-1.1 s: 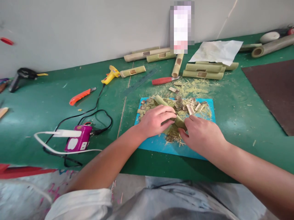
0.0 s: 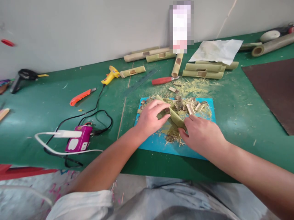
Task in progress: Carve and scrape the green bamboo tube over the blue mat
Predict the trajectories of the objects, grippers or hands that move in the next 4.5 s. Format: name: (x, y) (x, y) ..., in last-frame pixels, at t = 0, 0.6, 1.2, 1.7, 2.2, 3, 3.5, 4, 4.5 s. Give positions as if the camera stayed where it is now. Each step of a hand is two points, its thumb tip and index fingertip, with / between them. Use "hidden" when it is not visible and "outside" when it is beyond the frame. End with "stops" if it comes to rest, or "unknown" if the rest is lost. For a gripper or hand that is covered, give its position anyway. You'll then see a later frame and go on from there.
small metal scraper blade: (167, 110) (165, 110) (162, 103) (162, 103) (160, 104) (159, 102) (160, 103) (158, 103) hidden
left hand: (169, 114)/(171, 107) (168, 112)/(169, 106) (164, 105)/(165, 106) (164, 105)/(165, 105) (163, 106)/(164, 102) (161, 104)/(160, 103) (162, 106)/(162, 102) (160, 104)/(159, 105) (162, 105)/(160, 110)

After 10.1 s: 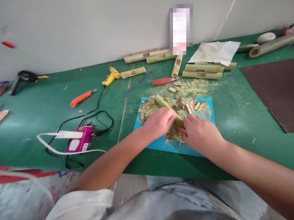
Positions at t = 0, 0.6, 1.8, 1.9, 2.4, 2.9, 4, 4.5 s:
left hand: (170, 110)/(168, 115) (167, 107)/(165, 112) (171, 111)/(169, 116) (172, 113)/(170, 117) (167, 110)/(168, 106) (164, 109)/(165, 108) (166, 108)/(167, 106) (164, 106)/(165, 106)

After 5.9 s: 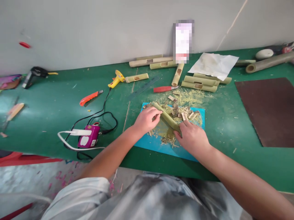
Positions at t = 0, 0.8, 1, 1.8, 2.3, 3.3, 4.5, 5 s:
left hand: (159, 115)/(163, 114) (158, 113)/(158, 109) (156, 111)/(156, 108) (162, 113)/(163, 115) (165, 119)/(167, 119) (169, 125)/(170, 124) stops

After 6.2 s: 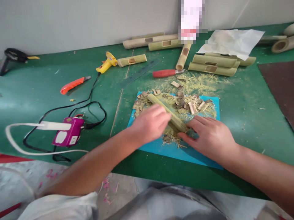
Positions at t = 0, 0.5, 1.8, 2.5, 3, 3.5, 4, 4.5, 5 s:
left hand: (172, 120)/(171, 125) (166, 114)/(165, 118) (165, 113)/(165, 115) (164, 111)/(163, 115) (166, 115)/(167, 117) (172, 122)/(173, 122) (167, 115)/(167, 116) (170, 117)/(170, 117) (180, 131)/(180, 130)
right hand: (180, 132)/(191, 131) (181, 132)/(191, 131) (181, 133)/(191, 131) (183, 131)/(185, 126) stops

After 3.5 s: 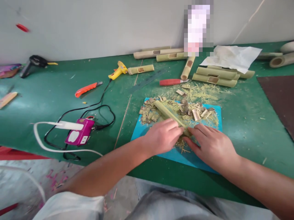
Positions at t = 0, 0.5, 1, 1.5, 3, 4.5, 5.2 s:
left hand: (176, 127)/(177, 128) (172, 120)/(172, 121) (174, 123)/(174, 123) (184, 136)/(184, 136) (171, 114)/(171, 115) (166, 109)/(166, 110) (171, 116)/(172, 116)

